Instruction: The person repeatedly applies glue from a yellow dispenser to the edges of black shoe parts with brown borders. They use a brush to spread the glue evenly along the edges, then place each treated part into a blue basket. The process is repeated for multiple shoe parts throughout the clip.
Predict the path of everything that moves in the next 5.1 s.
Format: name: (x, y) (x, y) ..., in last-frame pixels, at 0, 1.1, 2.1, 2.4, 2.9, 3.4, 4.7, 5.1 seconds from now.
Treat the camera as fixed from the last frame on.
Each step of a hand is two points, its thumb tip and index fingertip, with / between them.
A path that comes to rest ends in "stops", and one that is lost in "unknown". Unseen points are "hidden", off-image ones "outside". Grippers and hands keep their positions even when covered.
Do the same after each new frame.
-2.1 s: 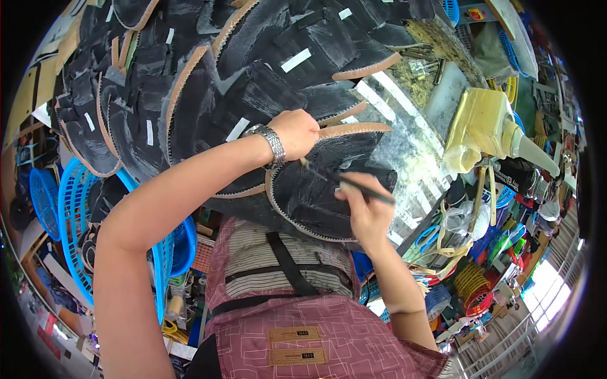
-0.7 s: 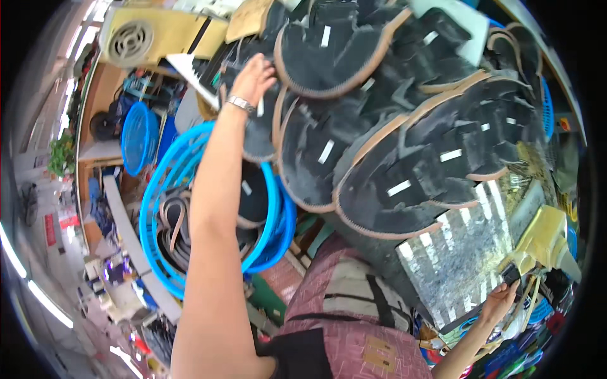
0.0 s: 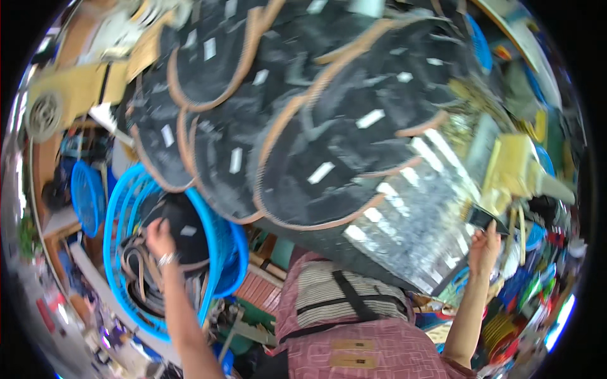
black-handled glue brush: (485, 220) (456, 202) (482, 244) (511, 205) (419, 267) (365, 244) (466, 225) (478, 225)
black shoe part with brown border: (182, 232) (396, 223) (404, 236) (397, 234) (400, 234) (394, 231) (207, 100) (207, 100)
black shoe part with brown border: hidden (200, 232) (200, 232) (200, 232) (200, 232) (200, 232) (192, 220) (171, 237)
left hand: (167, 221)/(162, 217) (401, 252)/(420, 240) (382, 243)/(404, 224) (375, 223)/(392, 177) (385, 223)/(395, 184) (367, 196)/(367, 199) (157, 216)/(149, 217) (152, 231)/(145, 224)
right hand: (494, 225)/(492, 225) (455, 201)/(459, 197) (479, 241)/(485, 240) (521, 207)/(518, 206) (410, 276)/(417, 261) (384, 259)/(379, 250) (476, 222)/(473, 225) (486, 225)/(485, 231)

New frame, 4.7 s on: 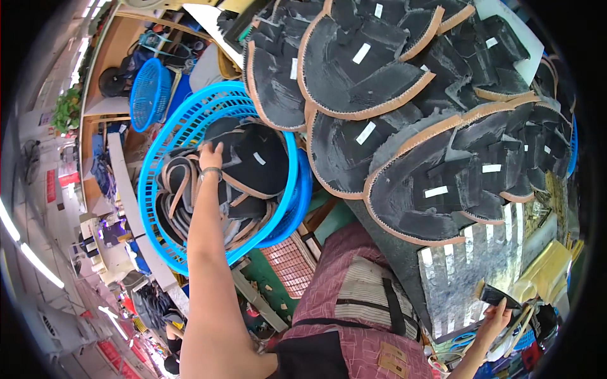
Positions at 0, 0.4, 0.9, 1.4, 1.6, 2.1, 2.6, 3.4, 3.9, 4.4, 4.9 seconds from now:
black-handled glue brush: (496, 297) (504, 302) (528, 298) (509, 288) (510, 278) (470, 312) (531, 307) (484, 273) (445, 277) (440, 314) (487, 286)
black shoe part with brown border: (254, 159) (234, 167) (424, 287) (440, 252) (441, 250) (444, 253) (449, 269) (452, 273) (454, 271) (461, 292) (352, 114)
left hand: (226, 140)/(215, 137) (227, 155)/(221, 143) (456, 306)/(460, 308) (441, 293)/(465, 291) (441, 294)/(465, 291) (442, 296)/(463, 286) (448, 254)/(482, 225) (466, 232)/(459, 232) (467, 231)/(461, 230) (454, 254)/(457, 250) (216, 160)/(203, 167)
right hand: (505, 300)/(501, 300) (509, 306)/(505, 311) (530, 304)/(529, 302) (501, 288)/(505, 285) (502, 279)/(506, 278) (469, 308)/(474, 311) (535, 306)/(532, 304) (487, 275)/(488, 272) (440, 297)/(445, 292) (436, 318)/(440, 317) (496, 288)/(492, 288)

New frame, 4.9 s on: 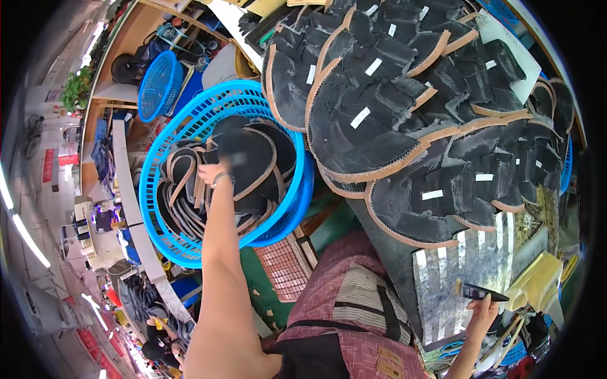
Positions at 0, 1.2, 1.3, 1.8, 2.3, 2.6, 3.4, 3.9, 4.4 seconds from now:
black-handled glue brush: (479, 293) (491, 300) (492, 284) (468, 317) (516, 326) (516, 316) (485, 270) (417, 305) (494, 303)
black shoe part with brown border: (243, 159) (433, 253) (434, 255) (430, 256) (441, 273) (439, 271) (437, 271) (441, 273) (373, 177)
left hand: (223, 153)/(209, 159) (433, 294)/(456, 290) (434, 294)/(456, 291) (434, 296)/(454, 291) (437, 260)/(469, 235) (438, 252)/(470, 227) (443, 229)/(440, 230) (448, 235)/(445, 232) (322, 148)/(325, 138)
right hand: (488, 295)/(483, 295) (495, 302)/(496, 299) (489, 287)/(493, 283) (467, 308)/(472, 311) (515, 328)/(517, 328) (523, 315)/(520, 313) (478, 272)/(478, 269) (417, 317)/(419, 307) (504, 312)/(501, 308)

